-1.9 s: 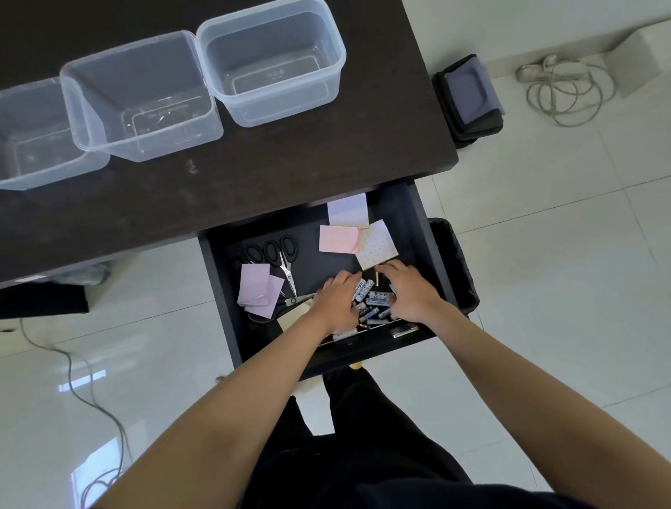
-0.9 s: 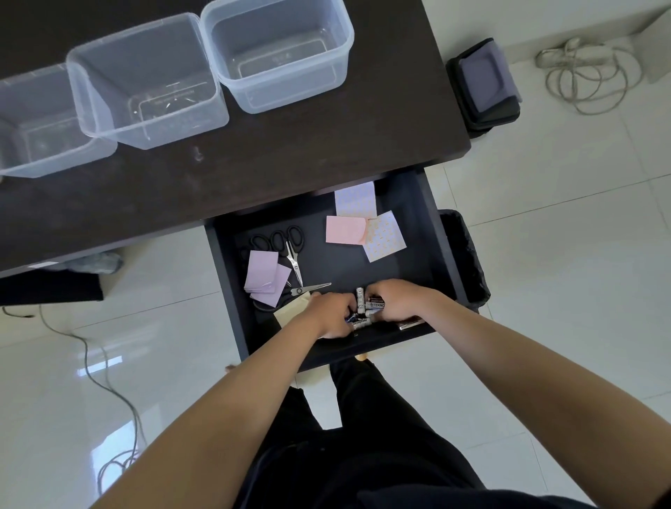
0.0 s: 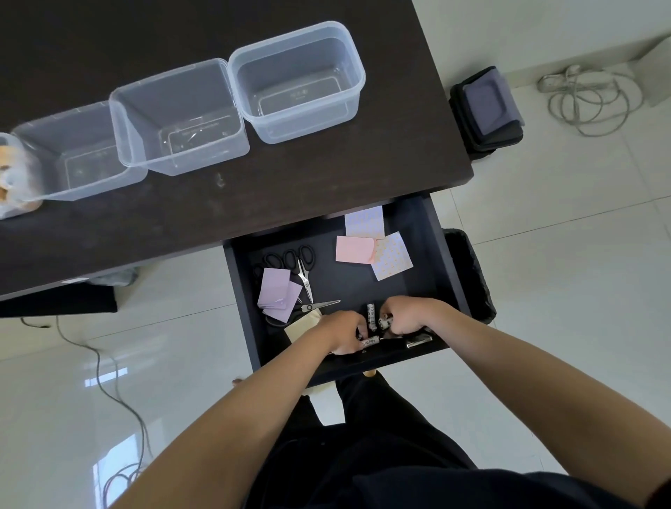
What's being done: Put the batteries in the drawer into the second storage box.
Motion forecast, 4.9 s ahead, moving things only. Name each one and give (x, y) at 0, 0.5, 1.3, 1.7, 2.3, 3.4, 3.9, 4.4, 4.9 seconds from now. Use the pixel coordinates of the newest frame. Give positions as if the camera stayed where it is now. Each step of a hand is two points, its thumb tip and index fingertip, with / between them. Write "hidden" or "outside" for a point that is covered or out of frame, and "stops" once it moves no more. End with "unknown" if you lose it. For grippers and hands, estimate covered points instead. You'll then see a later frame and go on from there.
handful of batteries: (374, 330) (362, 296) (115, 174) (77, 148) (106, 169) (89, 168) stops
left hand: (360, 343)/(365, 336) (340, 314)/(349, 306) (73, 199)/(77, 189) (45, 165)/(56, 158) (55, 164)/(61, 139) (333, 325)/(334, 320) (351, 339)/(357, 333) (336, 334)/(342, 317) (336, 344)/(343, 330)
right hand: (390, 336)/(385, 326) (374, 298)/(376, 291) (87, 182)/(107, 181) (48, 146)/(34, 145) (74, 151)/(66, 133) (389, 307)/(382, 304) (413, 320)/(404, 320) (388, 321)/(371, 306) (379, 334)/(356, 315)

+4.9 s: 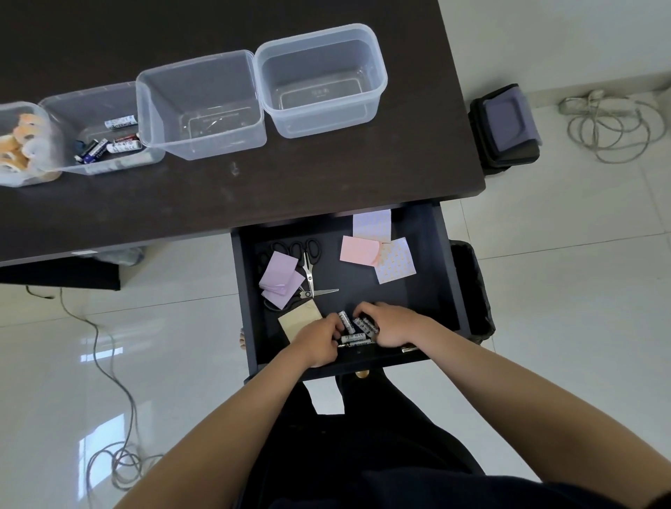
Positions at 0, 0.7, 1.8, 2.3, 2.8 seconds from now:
handful of batteries: (358, 331) (355, 339) (344, 344) (342, 340) (270, 264)
left hand: (332, 341)/(341, 329) (336, 337)/(348, 328) (336, 349)/(334, 350) (331, 346)/(331, 342) (257, 277)/(264, 277)
right hand: (376, 336)/(354, 315) (368, 338)/(357, 333) (362, 345)/(360, 345) (364, 334)/(360, 337) (288, 250)/(287, 252)

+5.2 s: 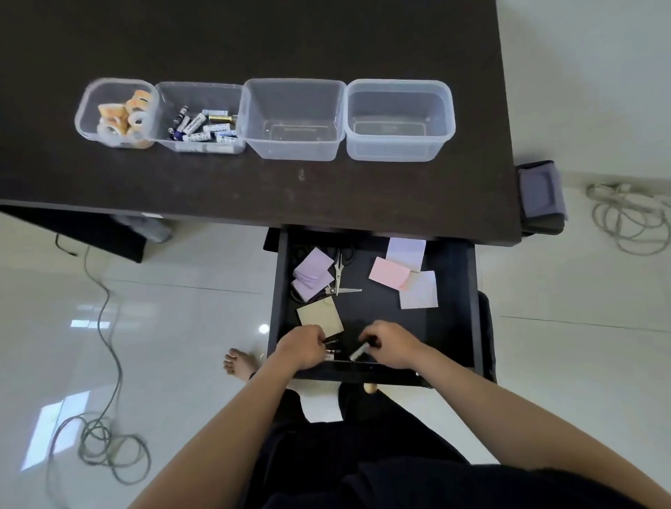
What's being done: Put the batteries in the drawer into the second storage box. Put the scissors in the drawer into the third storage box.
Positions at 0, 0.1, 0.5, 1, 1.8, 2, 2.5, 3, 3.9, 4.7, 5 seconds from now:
few dark batteries: (343, 351) (343, 351) (345, 352) (339, 354) (349, 324) (334, 280) (207, 127) (195, 122) hidden hidden hidden
pink sticky note pad: (389, 273) (389, 273) (389, 273) (389, 273) (389, 273) (389, 273) (389, 273) (389, 273) (389, 273) (384, 287) (382, 308)
lavender and green sticky note pad: (406, 252) (406, 252) (406, 252) (406, 252) (406, 252) (406, 252) (406, 252) (406, 252) (406, 252) (401, 262) (395, 282)
purple sticky note pad: (313, 267) (313, 267) (313, 267) (313, 267) (313, 267) (313, 267) (313, 267) (313, 267) (313, 267) (337, 283) (343, 284)
purple sticky note pad: (316, 285) (316, 285) (316, 285) (316, 285) (316, 285) (316, 285) (316, 285) hidden hidden (339, 299) (345, 300)
left hand: (319, 344)/(323, 341) (318, 344)/(325, 339) (321, 356)/(334, 341) (331, 357)/(330, 351) (327, 328)/(334, 320) (300, 286)/(309, 276) (179, 130)/(187, 118) (169, 118)/(191, 106) (285, 263)/(297, 261) (332, 306)/(331, 272) (337, 306)/(337, 273)
right hand: (368, 347)/(360, 339) (367, 354)/(357, 344) (365, 359)/(353, 345) (348, 358)/(345, 348) (365, 327)/(365, 332) (354, 288)/(358, 303) (216, 132)/(217, 143) (204, 118)/(199, 109) (315, 259)/(310, 255) (394, 304)/(393, 272) (392, 326)/(389, 294)

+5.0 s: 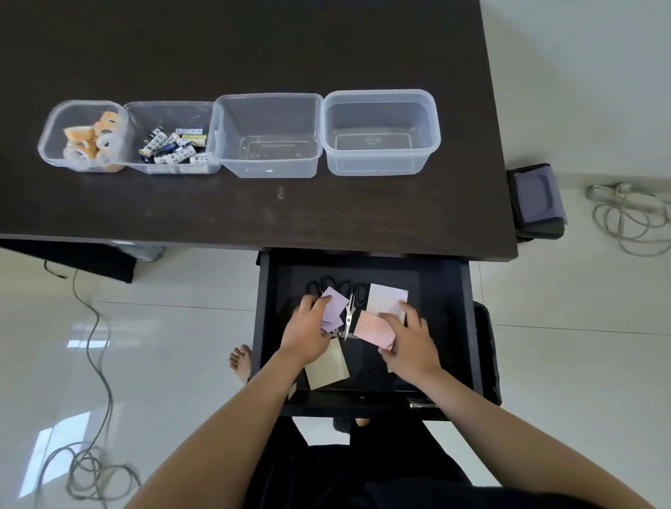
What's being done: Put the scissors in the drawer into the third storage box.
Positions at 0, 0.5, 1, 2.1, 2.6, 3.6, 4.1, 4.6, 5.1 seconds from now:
black-handled scissors: (350, 307) (350, 307) (350, 307) (371, 307) (387, 324) (301, 303) (230, 277) (170, 310) (152, 264)
bunch of black-handled scissors: (337, 334) (337, 334) (337, 334) (332, 331) (341, 324) (257, 338) (165, 324) (108, 322) (105, 258)
pink sticky note pad: (374, 330) (398, 321) (412, 327) stops
purple sticky note pad: (332, 304) (325, 321) (313, 320) (330, 280) (322, 283) stops
left hand: (326, 330)/(325, 293) (317, 344)/(312, 315) (310, 344)/(298, 323) (318, 304)/(328, 306) (342, 305)/(346, 303) (277, 352)/(273, 328) (183, 335)/(186, 326) (122, 314)/(131, 313) (133, 265)/(129, 259)
right hand: (385, 349)/(380, 314) (396, 342)/(411, 314) (357, 342)/(350, 311) (378, 333)/(367, 328) (402, 333)/(395, 330) (299, 308)/(295, 306) (237, 253)/(230, 258) (139, 274)/(149, 252) (130, 232)/(142, 219)

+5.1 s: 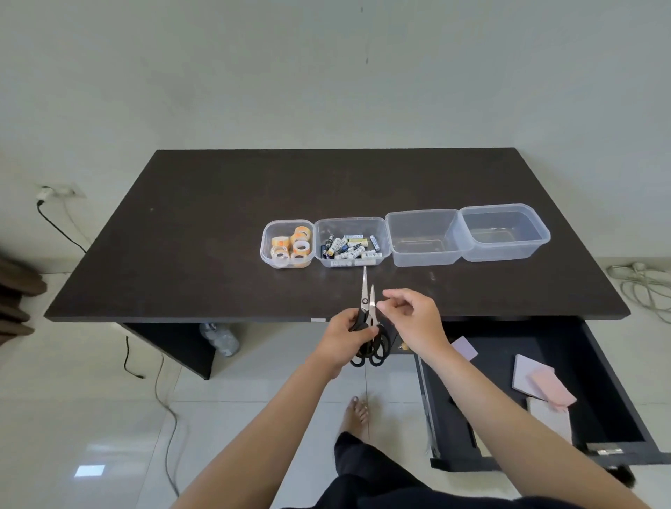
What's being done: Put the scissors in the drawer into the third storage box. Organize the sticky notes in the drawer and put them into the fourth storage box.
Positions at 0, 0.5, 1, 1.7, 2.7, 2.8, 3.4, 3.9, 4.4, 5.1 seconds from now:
black-handled scissors: (375, 331) (392, 236) (427, 216) (450, 237) (423, 245) stops
bunch of black-handled scissors: (363, 323) (381, 225) (409, 209) (415, 251) (408, 249) stops
pink sticky note pad: (553, 387) (553, 387) (553, 387) (553, 387) (553, 387) (553, 387) (553, 387) (553, 387) (542, 378) (570, 380)
purple sticky note pad: (469, 392) (469, 392) (469, 392) (469, 392) (469, 392) (469, 392) (469, 392) (469, 392) (480, 385) (500, 375)
left hand: (377, 329)/(374, 324) (381, 229)/(394, 219) (406, 211)/(408, 200) (414, 237)/(424, 229) (421, 251)/(403, 214) (421, 261)/(404, 224) (462, 403)/(438, 360) (495, 399)/(470, 373) (487, 408)/(469, 399) (486, 403)/(468, 395)
right hand: (379, 303)/(381, 294) (396, 235)/(397, 229) (429, 215)/(433, 209) (465, 226)/(461, 213) (447, 235)/(440, 226) (447, 242)/(442, 231) (490, 389)/(479, 375) (547, 413)/(539, 401) (548, 391)/(546, 372) (529, 383)/(524, 362)

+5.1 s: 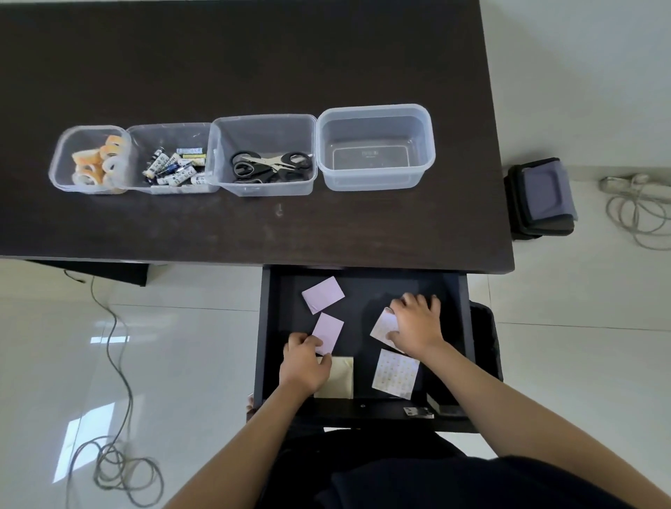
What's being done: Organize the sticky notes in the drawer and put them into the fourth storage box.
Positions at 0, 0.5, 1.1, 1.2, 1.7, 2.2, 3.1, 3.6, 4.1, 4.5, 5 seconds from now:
pink sticky note pad: (414, 340) (423, 352) (423, 352) (423, 352) (423, 352) (423, 352) (423, 352) (423, 352) (423, 352) (423, 352) hidden
lavender and green sticky note pad: (388, 327) (363, 327) (318, 329) (313, 333) (304, 342) (312, 330) (331, 313) (329, 325) (326, 335) (326, 343) (329, 344)
yellow sticky note pad: (335, 378) (335, 378) (335, 378) (335, 378) (333, 380) (364, 318) (340, 310) (332, 321) (329, 331) (329, 338) (332, 339)
patterned pale sticky note pad: (395, 374) (395, 374) (395, 374) (395, 374) (395, 374) (395, 374) (395, 374) (395, 374) (392, 378) (390, 381) (380, 350)
purple sticky note pad: (326, 334) (320, 349) (304, 390) (304, 390) (304, 390) (304, 390) (304, 390) (304, 390) (304, 390) hidden hidden
left hand: (327, 351)/(319, 339) (346, 311)/(353, 305) (305, 355)/(308, 321) (299, 358)/(304, 324) (288, 371)/(296, 334) (307, 353)/(304, 319) (318, 333)/(318, 289) (322, 340)/(322, 309) (316, 354)/(320, 317) (317, 360)/(320, 324) (320, 359)/(324, 323)
right hand: (388, 332)/(394, 308) (363, 337)/(363, 326) (351, 361)/(354, 348) (345, 372)/(350, 348) (351, 376)/(351, 368) (381, 326)/(382, 304) (353, 325)/(359, 305) (352, 336)/(350, 312) (392, 367)/(383, 347) (389, 372)/(380, 353) (385, 350)/(391, 343)

